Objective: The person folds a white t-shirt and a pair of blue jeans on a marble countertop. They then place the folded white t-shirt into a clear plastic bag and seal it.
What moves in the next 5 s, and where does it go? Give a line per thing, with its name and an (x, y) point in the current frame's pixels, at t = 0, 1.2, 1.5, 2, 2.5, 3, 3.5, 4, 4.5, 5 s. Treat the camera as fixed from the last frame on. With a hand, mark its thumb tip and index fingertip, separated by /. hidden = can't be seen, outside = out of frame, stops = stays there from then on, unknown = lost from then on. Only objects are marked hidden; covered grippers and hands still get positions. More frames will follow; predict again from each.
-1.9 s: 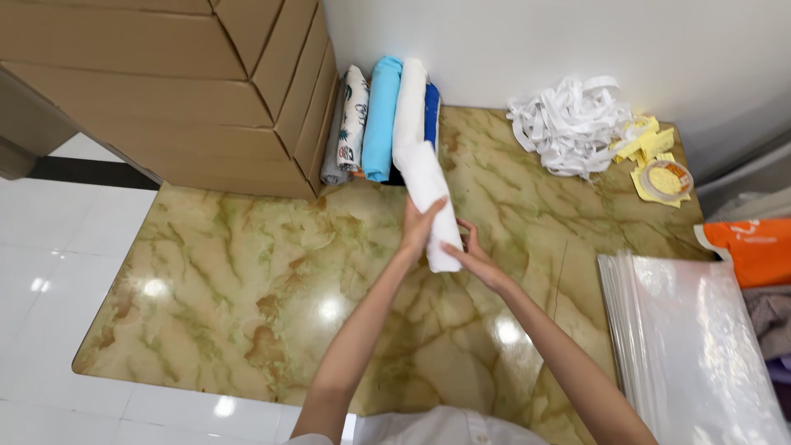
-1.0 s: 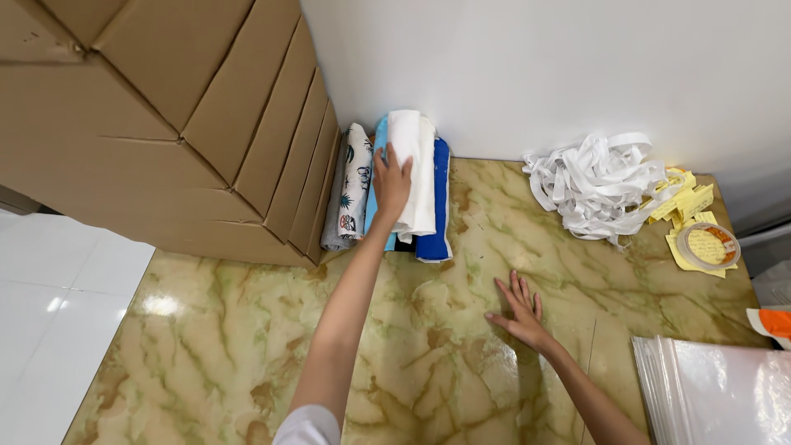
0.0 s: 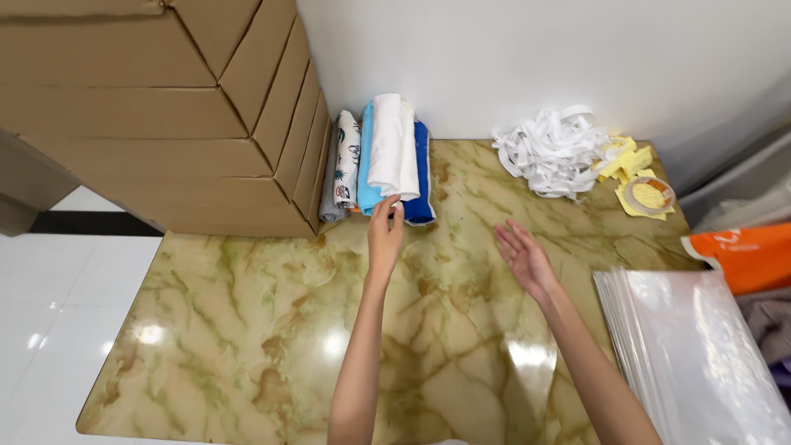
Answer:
left hand: (399, 207)/(400, 196) outside outside outside outside outside outside outside outside outside
right hand: (514, 229)/(509, 220) outside outside outside outside outside outside outside outside outside

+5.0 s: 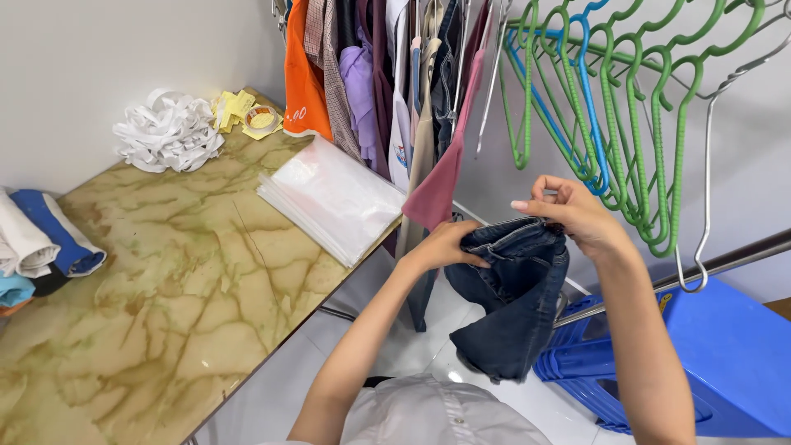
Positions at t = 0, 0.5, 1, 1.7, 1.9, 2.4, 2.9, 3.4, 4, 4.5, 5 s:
blue jeans: (513, 290) (489, 280) (404, 284) (414, 281) (425, 278) (422, 277) (420, 277) (423, 285) (404, 290) (309, 295) (251, 292)
left hand: (490, 270)/(489, 232) (420, 278)/(404, 262) (354, 279)/(351, 259) (422, 237)/(403, 235) (424, 242)/(398, 236) (409, 245)/(398, 239) (410, 242)/(397, 231) (406, 219)/(410, 233) (368, 268)/(351, 252) (242, 283)/(229, 269) (125, 253)/(116, 249)
right hand: (517, 207)/(537, 204) (515, 223)/(529, 213) (493, 260)/(491, 252) (416, 237)/(424, 237) (422, 242)/(426, 241) (423, 240)/(426, 243) (424, 238)/(427, 242) (417, 252)/(428, 228) (409, 241)/(405, 228) (285, 235)/(283, 223) (176, 210)/(176, 195)

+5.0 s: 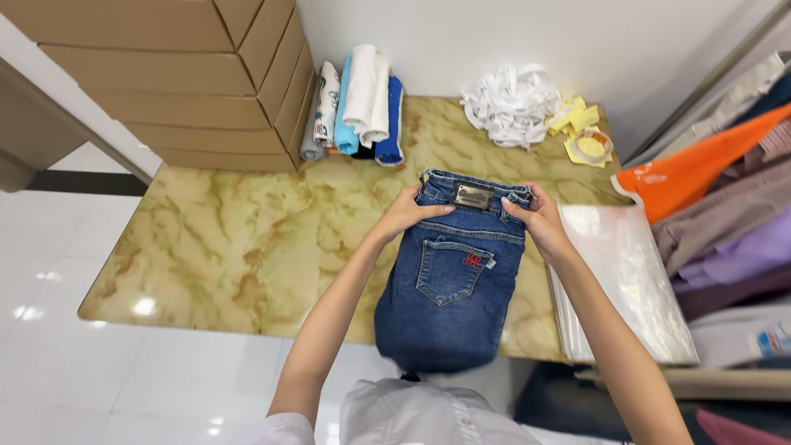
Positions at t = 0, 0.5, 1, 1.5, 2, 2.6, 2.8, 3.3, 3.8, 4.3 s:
blue jeans: (451, 274) (429, 239) (427, 262) (423, 266) (426, 275) (424, 259) (426, 262) (428, 255) (427, 266) (429, 264)
left hand: (458, 211)/(447, 196) (424, 170)/(418, 161) (413, 200)/(423, 184) (403, 234)/(413, 219) (413, 227)/(415, 195) (410, 206)/(413, 182) (406, 203)/(412, 185) (415, 209)/(421, 193) (423, 240)/(421, 213) (424, 247)/(428, 213)
right hand: (504, 199)/(512, 185) (459, 164)/(467, 151) (460, 199)/(460, 185) (445, 233)/(446, 225) (443, 236)/(444, 209) (449, 208)/(444, 191) (448, 213)/(445, 197) (439, 224)/(436, 194) (433, 248)/(430, 210) (426, 241)/(431, 214)

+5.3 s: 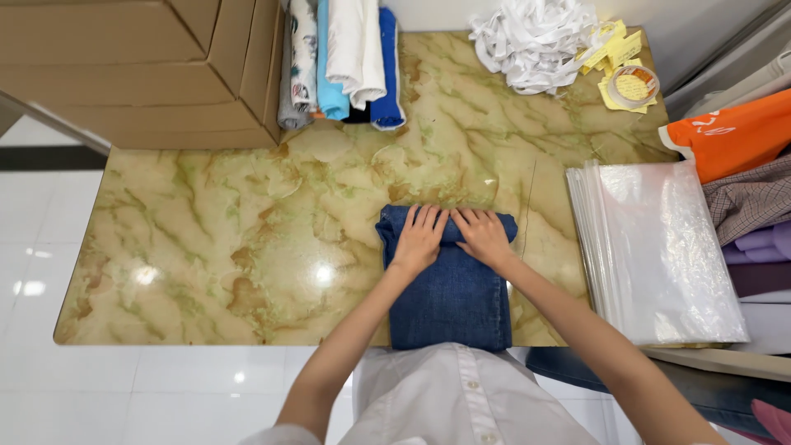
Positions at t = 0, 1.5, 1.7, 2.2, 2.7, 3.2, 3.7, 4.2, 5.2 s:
blue jeans: (449, 269) (450, 274) (450, 270) (451, 243) (454, 230) (452, 222) (458, 214) (454, 210) (462, 119)
left hand: (436, 239)/(447, 212) (444, 257)/(443, 217) (442, 244)/(446, 209) (441, 198)/(442, 192) (448, 190)/(448, 193) (449, 207)/(452, 180) (444, 211)/(451, 175) (443, 223)/(458, 185) (463, 156)/(451, 143)
right hand: (461, 243)/(451, 211) (450, 259)/(452, 218) (452, 248)/(453, 211) (443, 215)/(442, 184) (458, 210)/(463, 177) (457, 208)/(468, 170) (463, 220)/(470, 180) (465, 225)/(462, 186) (461, 162)/(489, 141)

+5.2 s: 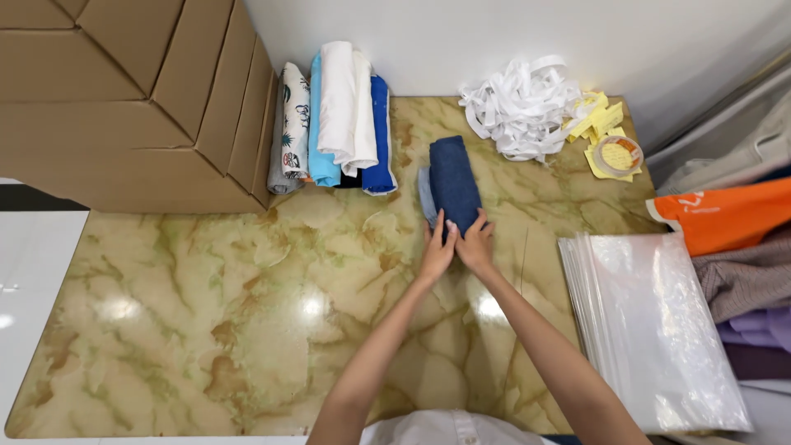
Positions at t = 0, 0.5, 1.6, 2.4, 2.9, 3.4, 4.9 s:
blue jeans: (452, 183) (437, 146) (436, 125) stops
left hand: (454, 225)/(441, 209) (460, 184)/(432, 154) (410, 286)/(402, 262) (404, 337)/(401, 315) (404, 361)/(398, 338) (405, 361)/(399, 338) (551, 352)/(567, 372)
right hand: (452, 227)/(479, 206) (448, 224)/(458, 203) (461, 271)/(461, 251) (491, 339)/(488, 315) (512, 370)/(509, 344) (514, 370)/(512, 345) (604, 361)/(600, 359)

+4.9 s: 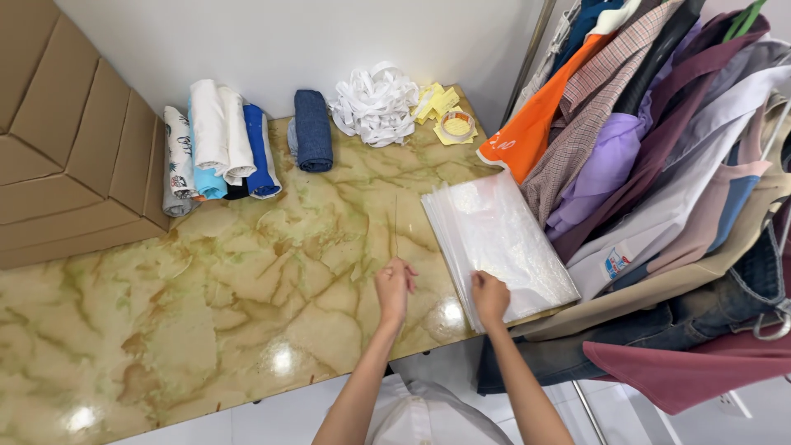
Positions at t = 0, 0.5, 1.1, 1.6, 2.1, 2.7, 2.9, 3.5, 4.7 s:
clear plastic bag: (501, 247) (401, 221) (296, 234) (267, 254) (294, 259) (308, 254) (302, 249) (291, 221) (210, 270)
left hand: (401, 264)/(417, 276) (386, 226)/(390, 227) (256, 225)/(267, 219) (233, 232)/(261, 228) (217, 252)/(216, 255) (249, 235)/(256, 238) (241, 233)/(251, 236) (228, 231)/(235, 239) (255, 257)/(255, 244)
right hand: (474, 276)/(474, 277) (385, 246)/(378, 239) (310, 244)/(317, 254) (287, 233)/(291, 236) (333, 230)/(334, 235) (317, 234)/(311, 240) (333, 217)/(316, 227) (302, 214)/(308, 206) (254, 247)/(266, 253)

